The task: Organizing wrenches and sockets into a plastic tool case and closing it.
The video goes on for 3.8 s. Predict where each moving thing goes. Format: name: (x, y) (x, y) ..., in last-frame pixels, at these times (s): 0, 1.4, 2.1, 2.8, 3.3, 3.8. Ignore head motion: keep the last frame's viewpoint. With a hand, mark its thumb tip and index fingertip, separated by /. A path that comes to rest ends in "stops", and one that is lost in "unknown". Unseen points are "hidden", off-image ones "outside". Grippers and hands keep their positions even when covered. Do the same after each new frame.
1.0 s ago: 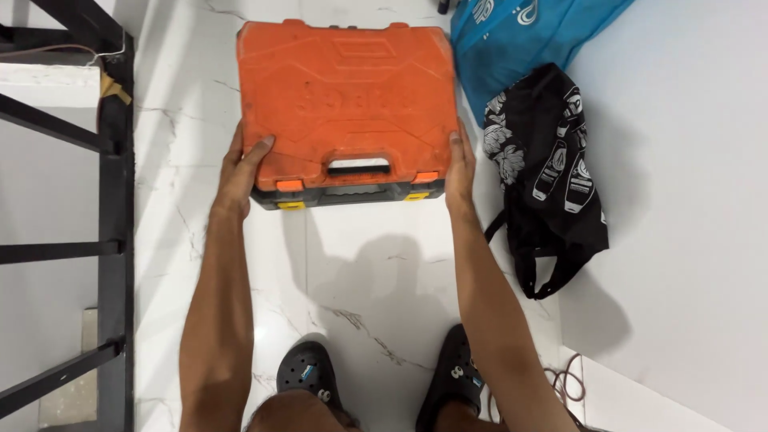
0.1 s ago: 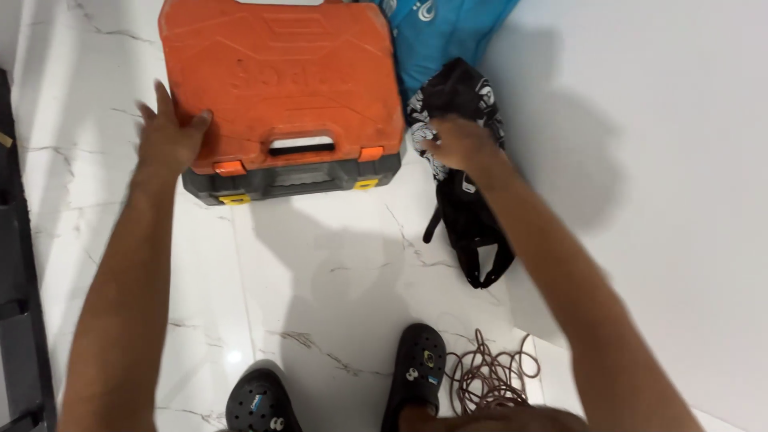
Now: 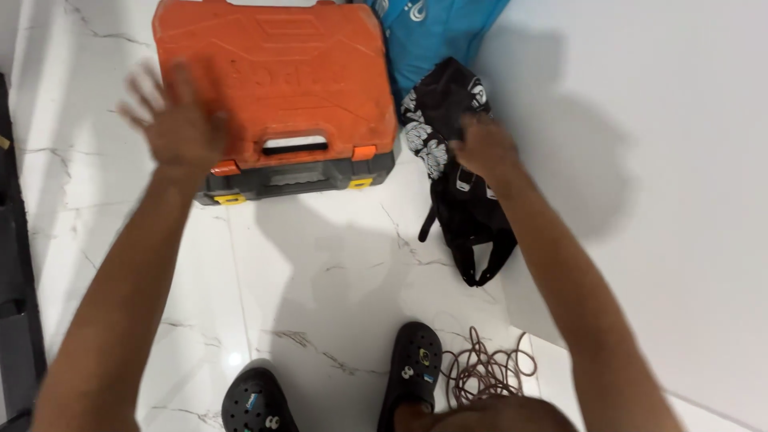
black bag with white print: (458, 166) (423, 182) outside outside outside outside
lime green cloth: hidden (486, 132) (486, 132) (408, 98) (264, 99) (269, 86)
left hand: (228, 117)/(179, 67) (411, 170)/(413, 129) (446, 9)/outside (374, 149)/(355, 104) (222, 147)/(197, 104) (178, 143)/(161, 108)
right hand: (447, 150)/(457, 124) (437, 197)/(443, 144) unknown

